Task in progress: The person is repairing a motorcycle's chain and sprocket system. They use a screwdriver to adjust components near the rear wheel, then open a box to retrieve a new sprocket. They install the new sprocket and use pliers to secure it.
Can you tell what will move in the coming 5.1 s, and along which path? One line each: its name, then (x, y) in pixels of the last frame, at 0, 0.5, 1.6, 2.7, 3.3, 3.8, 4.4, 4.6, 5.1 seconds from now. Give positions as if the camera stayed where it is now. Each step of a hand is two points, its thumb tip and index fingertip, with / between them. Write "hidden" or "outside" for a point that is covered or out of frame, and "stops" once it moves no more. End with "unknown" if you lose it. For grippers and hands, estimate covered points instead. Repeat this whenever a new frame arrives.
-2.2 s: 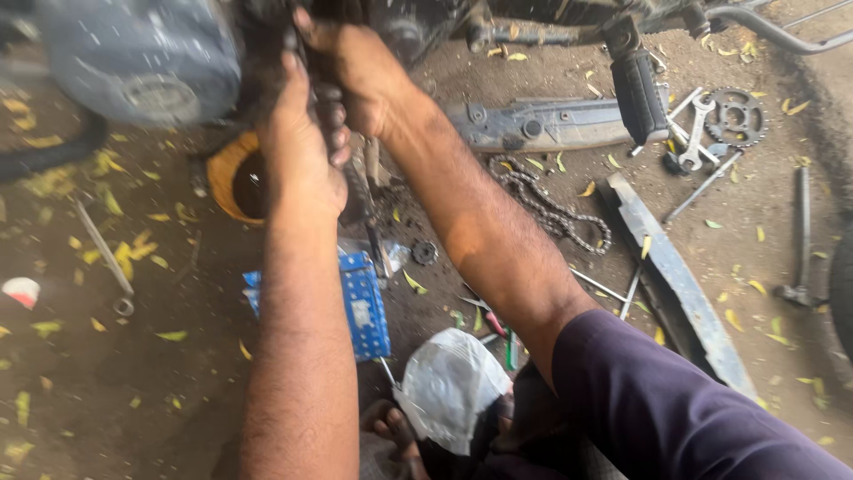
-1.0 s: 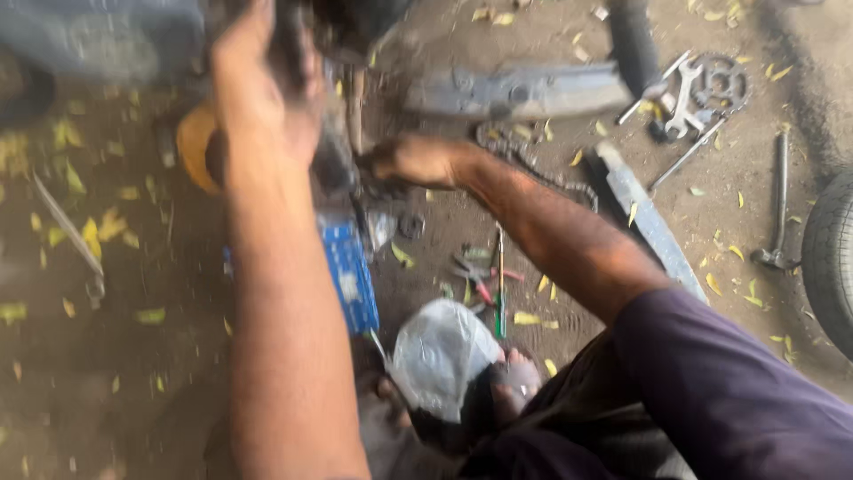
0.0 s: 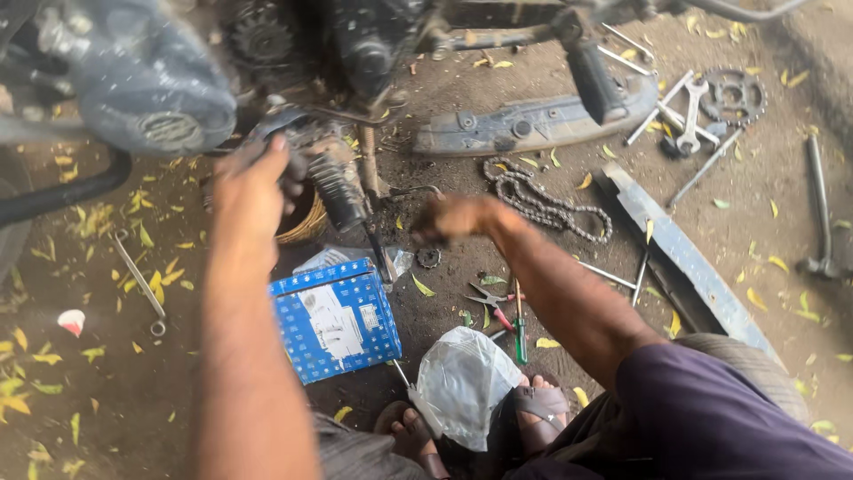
thin metal rod tool: (276, 182) (265, 213) (266, 206) (275, 121) (261, 98) (268, 107) (267, 104) (261, 111) (258, 114)
left hand: (280, 146)/(297, 163) (198, 212)/(220, 238) (217, 211)/(245, 193) (276, 145)/(289, 149) (279, 117)/(264, 122) (287, 122)/(270, 131) (274, 102)/(257, 115) (248, 108)/(277, 132) (250, 119)/(253, 132)
right hand: (415, 236)/(420, 243) (311, 211)/(307, 199) (308, 199)/(307, 198) (262, 77)/(263, 96) (253, 90)/(260, 103) (258, 81)/(258, 97) (258, 75)/(254, 92) (257, 78)/(254, 95) (253, 74)/(249, 89)

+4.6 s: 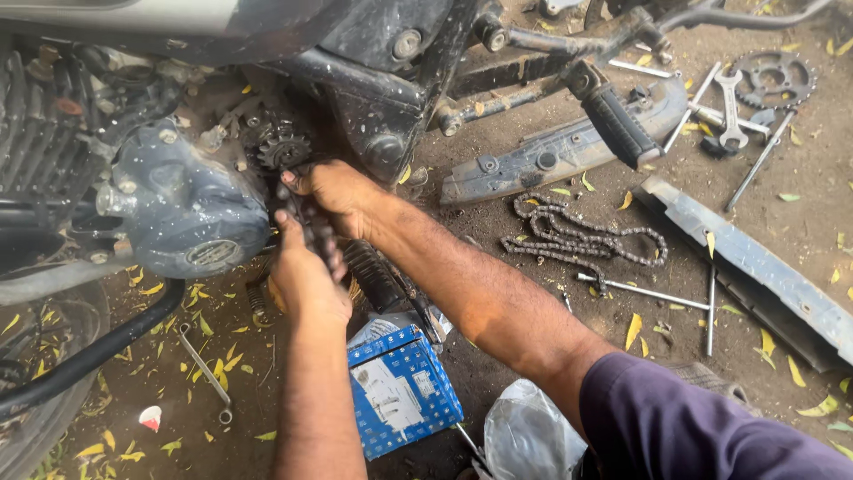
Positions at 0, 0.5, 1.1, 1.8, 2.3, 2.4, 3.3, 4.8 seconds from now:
left hand: (282, 211)/(310, 223) (284, 221)/(289, 228) (279, 220)/(298, 244) (299, 212)/(287, 222) (309, 216)/(290, 219) (299, 214)/(292, 227) (301, 213)/(294, 222) (305, 205)/(311, 216)

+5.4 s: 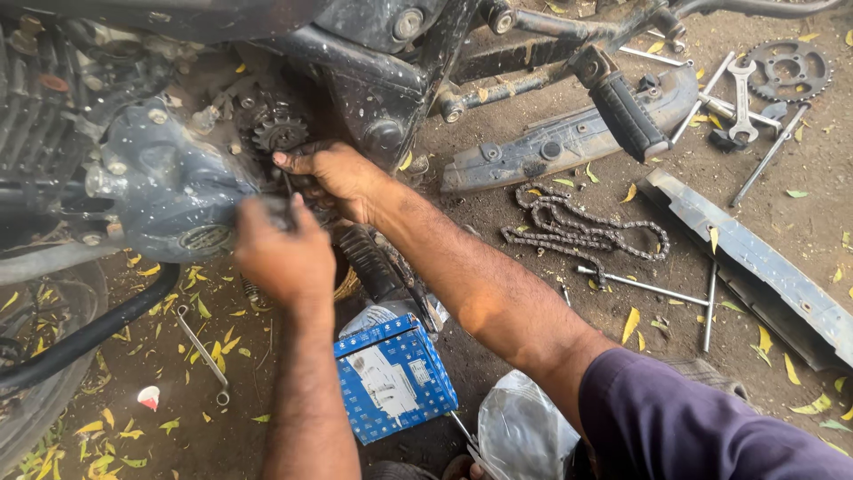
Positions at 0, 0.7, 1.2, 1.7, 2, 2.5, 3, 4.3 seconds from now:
thin metal rod tool: (288, 187) (286, 188) (286, 181) (278, 187) (289, 185) (300, 186) (301, 183) (303, 176)
left hand: (296, 194)/(284, 207) (280, 198)/(279, 211) (285, 190)/(308, 210) (273, 194)/(307, 210) (303, 196)/(289, 208) (293, 201)/(304, 209) (289, 196)/(305, 201) (318, 171)/(318, 188)
right hand: (277, 156)/(279, 170) (273, 155)/(284, 171) (276, 156)/(280, 168) (271, 158)/(281, 172) (276, 158)/(280, 173) (288, 150)/(288, 166) (289, 146)/(288, 162) (299, 153)/(303, 166)

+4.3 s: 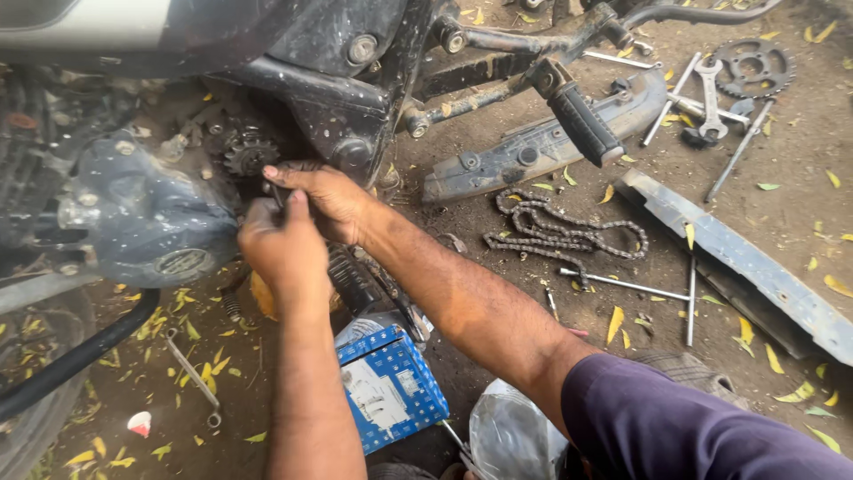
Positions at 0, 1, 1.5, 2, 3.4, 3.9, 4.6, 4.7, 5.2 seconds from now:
thin metal rod tool: (277, 195) (279, 211) (283, 198) (281, 191) hidden (278, 199) (240, 167) (260, 162) hidden
red-handled pliers: hidden hidden hidden hidden hidden (526, 343) (498, 289) (482, 258) (403, 194)
left hand: (291, 189)/(292, 205) (285, 203)/(289, 216) (299, 205)/(295, 209) (279, 193)/(281, 207) (249, 185)/(267, 191) (260, 188)/(241, 188) (235, 192)/(256, 196) (251, 182)/(275, 189) (345, 238)/(351, 254)
right hand: (272, 173)/(277, 185) (264, 176)/(267, 188) (273, 169)/(274, 184) (275, 169)/(274, 182) (386, 245)/(385, 253) (530, 332)/(531, 325) (493, 269)/(493, 263) (474, 246)/(467, 244) (373, 206)/(372, 207)

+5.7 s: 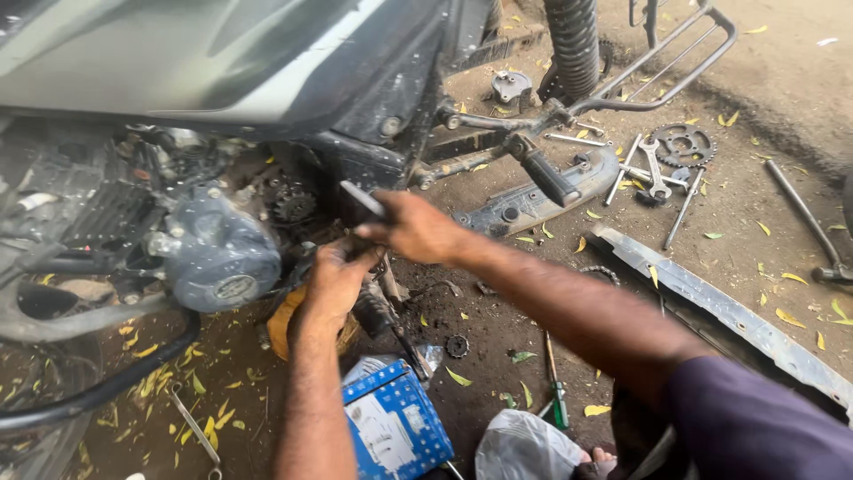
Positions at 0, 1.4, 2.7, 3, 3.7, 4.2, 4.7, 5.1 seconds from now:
red-handled pliers: (375, 207) (362, 234) (384, 263) (400, 306) (383, 260) (378, 263) (377, 274) (365, 272)
left hand: (376, 246)/(378, 238) (334, 219)/(344, 213) (341, 217)/(348, 215) (347, 215)/(354, 212) (339, 209)/(347, 207) (332, 211)/(350, 214) (324, 219)/(345, 231) (334, 211)/(343, 217)
right hand: (365, 230)/(369, 213) (366, 237)/(372, 234) (353, 240)/(355, 249) (403, 322)/(397, 317) (377, 269)/(388, 277) (369, 280)/(384, 287) (365, 288)/(372, 300) (366, 268)/(367, 289)

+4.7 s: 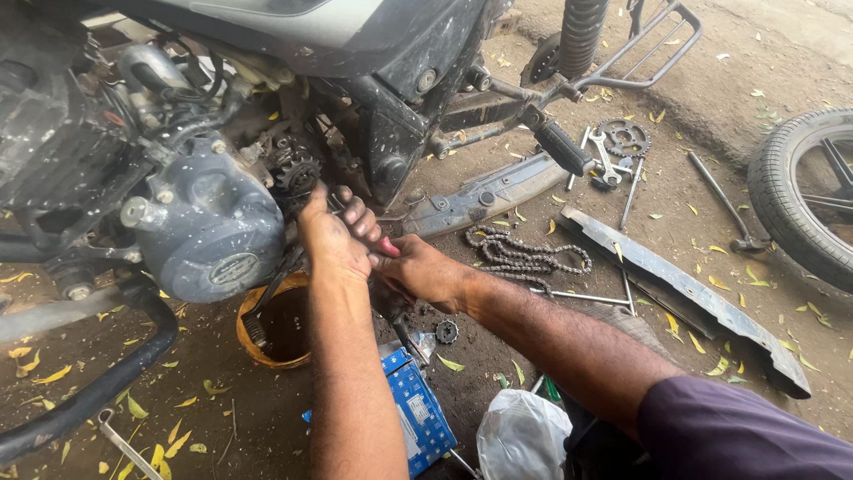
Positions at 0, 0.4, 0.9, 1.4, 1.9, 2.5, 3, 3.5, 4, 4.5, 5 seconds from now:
thin metal rod tool: hidden hidden hidden (320, 190) (323, 185) (319, 190) hidden hidden hidden (305, 206) (300, 210)
red-handled pliers: (382, 244) (377, 239) (369, 234) (358, 252) (355, 250) (368, 235) (348, 231) (347, 237) (349, 242) (356, 251) (361, 260)
left hand: (315, 182)/(344, 196) (325, 174)/(338, 180) (316, 179)/(343, 183) (325, 216)/(354, 213) (332, 206)/(354, 213) (318, 200)/(334, 197) (297, 196)/(314, 192) (296, 195)/(309, 197) (293, 192)/(307, 192) (312, 223)/(334, 218) (318, 213)/(330, 216)
right hand: (370, 259)/(376, 274) (380, 234)/(377, 260) (374, 235)/(379, 269) (367, 240)/(365, 277) (369, 240)/(357, 273) (372, 235)/(380, 273) (357, 251)/(383, 247) (365, 257)/(378, 234) (356, 263)/(375, 259) (365, 273)/(369, 264) (359, 291)/(366, 283)

